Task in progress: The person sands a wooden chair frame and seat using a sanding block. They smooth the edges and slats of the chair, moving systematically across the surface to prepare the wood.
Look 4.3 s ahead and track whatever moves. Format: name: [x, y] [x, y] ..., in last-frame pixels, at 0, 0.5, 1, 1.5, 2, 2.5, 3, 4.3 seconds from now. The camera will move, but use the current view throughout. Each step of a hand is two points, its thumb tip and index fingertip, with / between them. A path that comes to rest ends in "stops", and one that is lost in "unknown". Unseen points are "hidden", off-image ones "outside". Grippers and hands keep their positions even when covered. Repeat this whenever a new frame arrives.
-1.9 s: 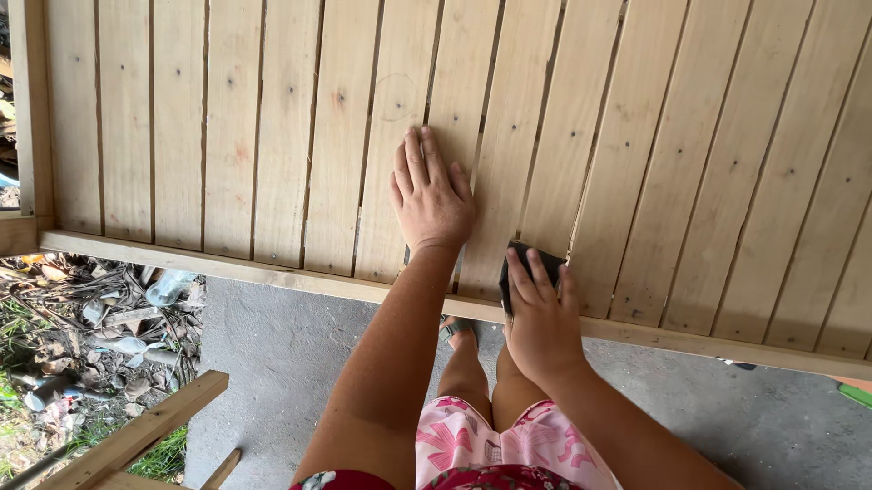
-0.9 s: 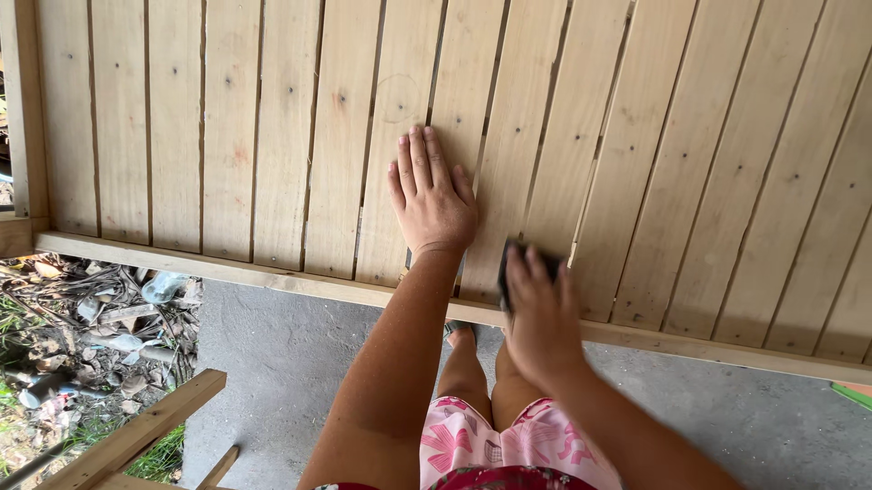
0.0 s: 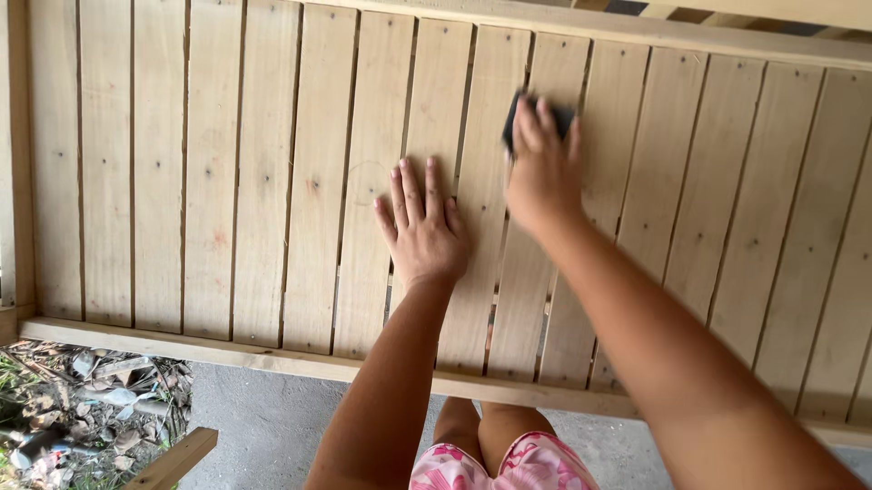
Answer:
dark sanding block: [538, 127] [534, 138] [476, 243] [482, 219] [485, 201] [486, 171] [488, 181] [463, 290]
left hand: [451, 195]/[428, 150] [446, 208]/[425, 167] [428, 206]/[422, 163] [412, 183]/[414, 139] [415, 189]/[417, 141] [415, 192]/[416, 145] [413, 195]/[415, 148] [436, 200]/[421, 143]
right hand: [505, 161]/[516, 110] [509, 173]/[517, 114] [474, 274]/[456, 227] [463, 250]/[464, 195] [466, 230]/[469, 168] [456, 193]/[469, 136] [464, 211]/[470, 148] [458, 323]/[442, 271]

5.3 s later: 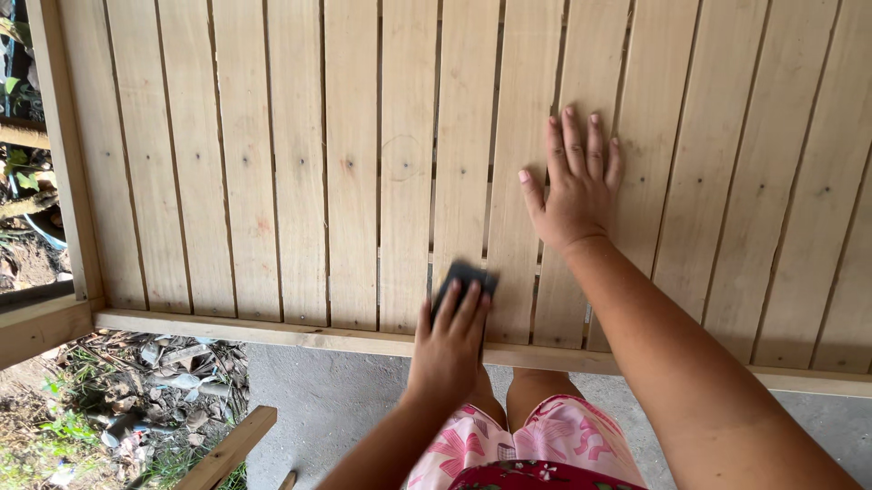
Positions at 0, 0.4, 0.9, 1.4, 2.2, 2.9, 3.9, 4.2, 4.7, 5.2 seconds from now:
dark sanding block: [462, 298] [466, 274] [455, 287] [455, 252] [454, 225] [455, 202] [412, 62] [410, 162] [405, 139] [406, 170]
left hand: [473, 342]/[485, 295] [484, 320]/[485, 288] [474, 319]/[478, 276] [473, 281]/[478, 234] [461, 251]/[476, 203] [472, 215]/[477, 175] [439, 97]/[436, 50] [429, 179]/[442, 134] [417, 168]/[434, 118] [417, 190]/[432, 146]
right hand: [525, 170]/[556, 117] [522, 173]/[553, 119] [519, 173]/[550, 121] [517, 176]/[547, 122] [503, 135]/[544, 71] [501, 125]/[542, 64] [483, 108]/[525, 56] [483, 102]/[528, 47] [479, 98]/[525, 44] [478, 106]/[523, 55]

